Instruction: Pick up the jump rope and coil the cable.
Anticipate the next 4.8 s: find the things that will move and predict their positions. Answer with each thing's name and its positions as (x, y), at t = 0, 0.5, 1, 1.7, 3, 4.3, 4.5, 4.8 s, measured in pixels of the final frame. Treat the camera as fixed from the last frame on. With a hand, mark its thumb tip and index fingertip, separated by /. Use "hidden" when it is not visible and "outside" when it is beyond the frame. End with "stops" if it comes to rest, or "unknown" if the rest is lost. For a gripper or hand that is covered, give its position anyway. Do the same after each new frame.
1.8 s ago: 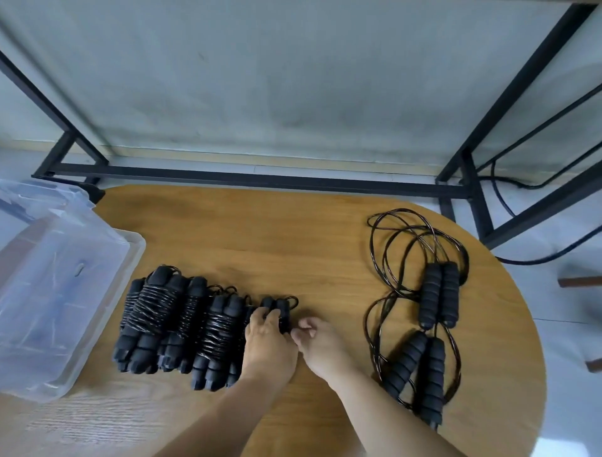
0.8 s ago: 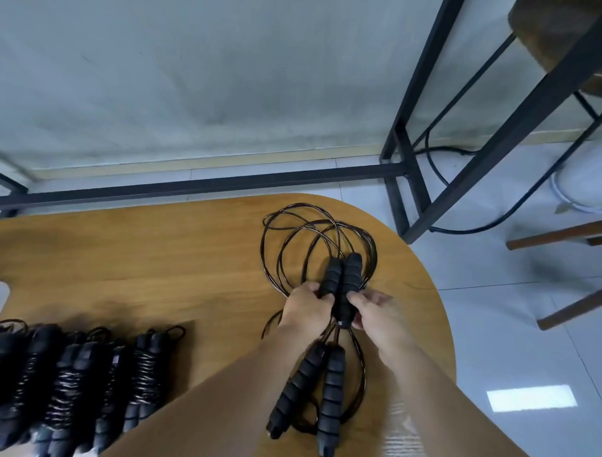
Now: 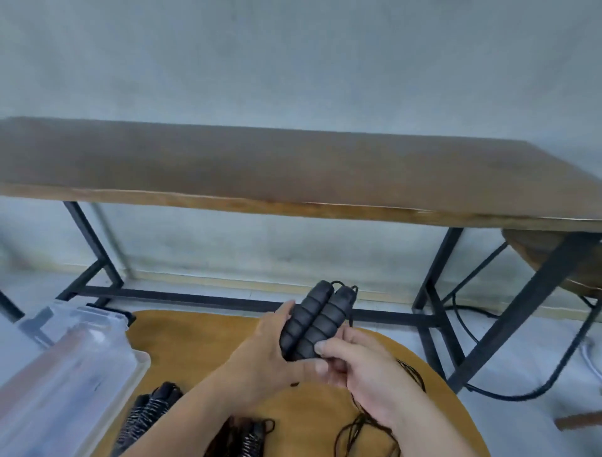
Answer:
black jump rope with foam handles: (317, 322) (235, 288) (210, 223) (219, 249) (248, 266) (282, 318) (283, 290) (278, 288)
left hand: (334, 363)/(311, 302) (231, 331)/(232, 278) (136, 273)/(177, 260) (210, 292)/(214, 260) (236, 311)/(237, 236) (262, 361)/(267, 315) (269, 333)/(270, 287) (273, 330)/(272, 262)
right hand: (313, 350)/(311, 347) (223, 313)/(229, 322) (282, 214)/(247, 236) (217, 334)/(227, 365) (241, 299)/(229, 327) (257, 292)/(268, 292) (275, 283)/(263, 290) (273, 313)/(265, 329)

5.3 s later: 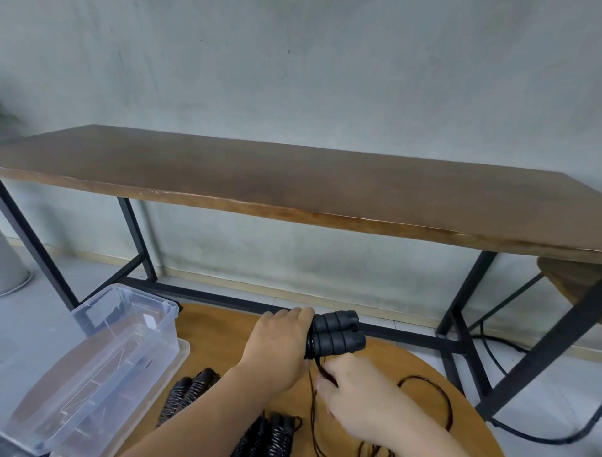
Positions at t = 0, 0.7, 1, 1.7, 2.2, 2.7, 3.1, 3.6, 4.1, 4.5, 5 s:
black jump rope with foam handles: (325, 335) (354, 370) (358, 307) (347, 259) (337, 286) (349, 316) (329, 276) (312, 255) (330, 279) (336, 321) (354, 325)
left hand: (309, 342)/(312, 311) (331, 378)/(345, 359) (333, 337)/(356, 305) (331, 275)/(337, 245) (315, 287)/(328, 262) (328, 334)/(358, 302) (313, 315)/(344, 267) (308, 291)/(324, 242) (311, 289)/(323, 253) (317, 321)/(350, 297) (326, 342)/(370, 315)
right hand: (316, 370)/(328, 396) (340, 350)/(350, 343) (346, 281)/(351, 288) (349, 286)/(349, 299) (349, 292)/(353, 300) (341, 286)/(353, 283) (330, 252)/(345, 268) (333, 270)/(321, 289) (339, 302)/(343, 314) (337, 324)/(349, 325) (353, 300)/(368, 294)

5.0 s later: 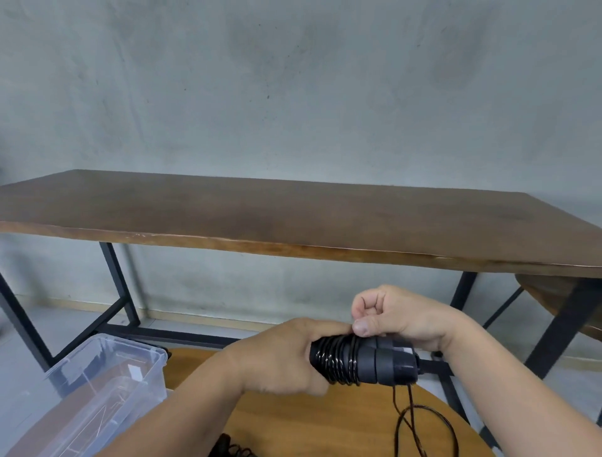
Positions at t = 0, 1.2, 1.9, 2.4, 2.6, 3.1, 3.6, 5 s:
black jump rope with foam handles: (350, 360) (341, 321) (353, 371) (370, 380) (367, 356) (350, 324) (353, 336) (343, 333)
left hand: (324, 380)/(364, 348) (354, 343)/(340, 298) (347, 371)/(350, 338) (361, 404)/(374, 366) (365, 387)/(375, 348) (354, 352)/(371, 310) (345, 344)/(355, 304) (365, 354)/(366, 329)
right hand: (347, 335)/(360, 328) (354, 339)/(363, 365) (358, 374)/(367, 368) (367, 352)/(380, 347) (362, 329)/(373, 335) (364, 322)/(351, 338) (373, 365)/(378, 374) (378, 309)/(371, 317)

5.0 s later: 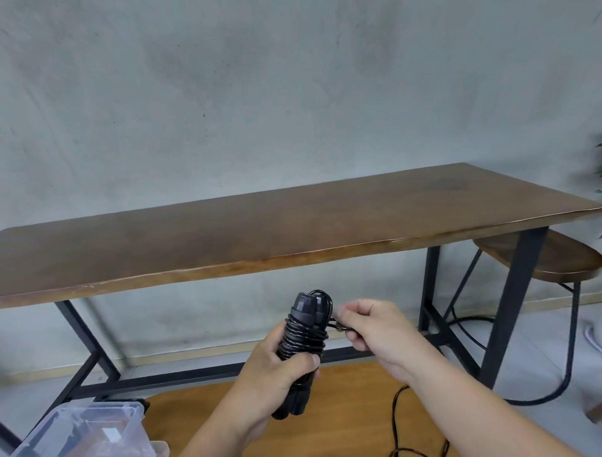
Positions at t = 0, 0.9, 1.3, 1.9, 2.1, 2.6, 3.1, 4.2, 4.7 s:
black jump rope with foam handles: (303, 344) (296, 336) (291, 335) (295, 337) (294, 336) (297, 335) (297, 335) (301, 331) (302, 348)
left hand: (323, 362)/(323, 335) (316, 347)/(307, 322) (313, 347)/(302, 320) (314, 348)/(309, 317) (314, 349)/(311, 317) (317, 357)/(307, 319) (319, 355)/(307, 320) (318, 353)/(311, 314) (320, 367)/(315, 332)
right hand: (334, 311)/(330, 320) (321, 299)/(322, 300) (316, 298)/(311, 296) (316, 293)/(310, 303) (315, 296)/(315, 306) (318, 311)/(323, 316) (324, 308)/(319, 319) (326, 287)/(316, 299) (335, 322)/(329, 307)

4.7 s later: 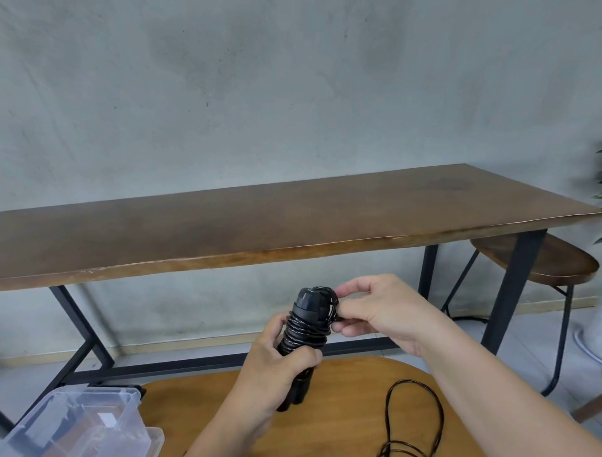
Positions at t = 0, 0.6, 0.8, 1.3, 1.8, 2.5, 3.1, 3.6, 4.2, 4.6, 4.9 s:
black jump rope with foam handles: (306, 337) (294, 339) (292, 331) (292, 354) (283, 445) outside outside outside stops
black jump rope with foam handles: (410, 433) (410, 433) (410, 433) (410, 433) (410, 433) (410, 433) (410, 433) (410, 433) (444, 436) (443, 389) (438, 337)
left hand: (322, 356)/(318, 323) (311, 348)/(314, 327) (318, 338)/(306, 306) (277, 335)/(284, 322) (271, 445)/(279, 433) outside outside outside outside outside (366, 418)/(365, 421)
right hand: (338, 314)/(332, 299) (338, 303)/(334, 303) (306, 302)/(305, 293) (297, 346)/(301, 329) (291, 453)/(290, 437) outside outside (358, 455)/outside outside outside (380, 427)/(383, 432)

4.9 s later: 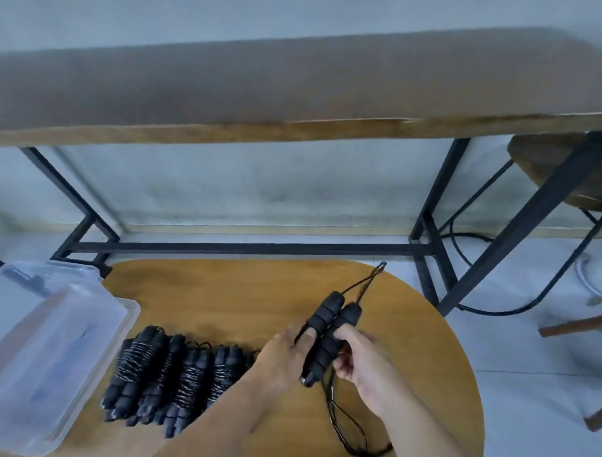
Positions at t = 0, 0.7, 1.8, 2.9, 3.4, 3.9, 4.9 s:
black jump rope with foam handles: (327, 335) (212, 246) (161, 184) (142, 300) (178, 191) (203, 189) (238, 275)
left hand: (318, 326)/(319, 326) (212, 294)/(205, 246) (140, 188)/(206, 216) (95, 365)/(141, 281) (121, 276)/(168, 196) (195, 247)/(183, 184) (214, 254)/(243, 217)
right hand: (333, 335)/(335, 340) (213, 247)/(227, 260) (173, 200)/(161, 260) (89, 228)/(94, 210) (198, 191)/(160, 200) (216, 230)/(195, 251) (187, 243)/(213, 236)

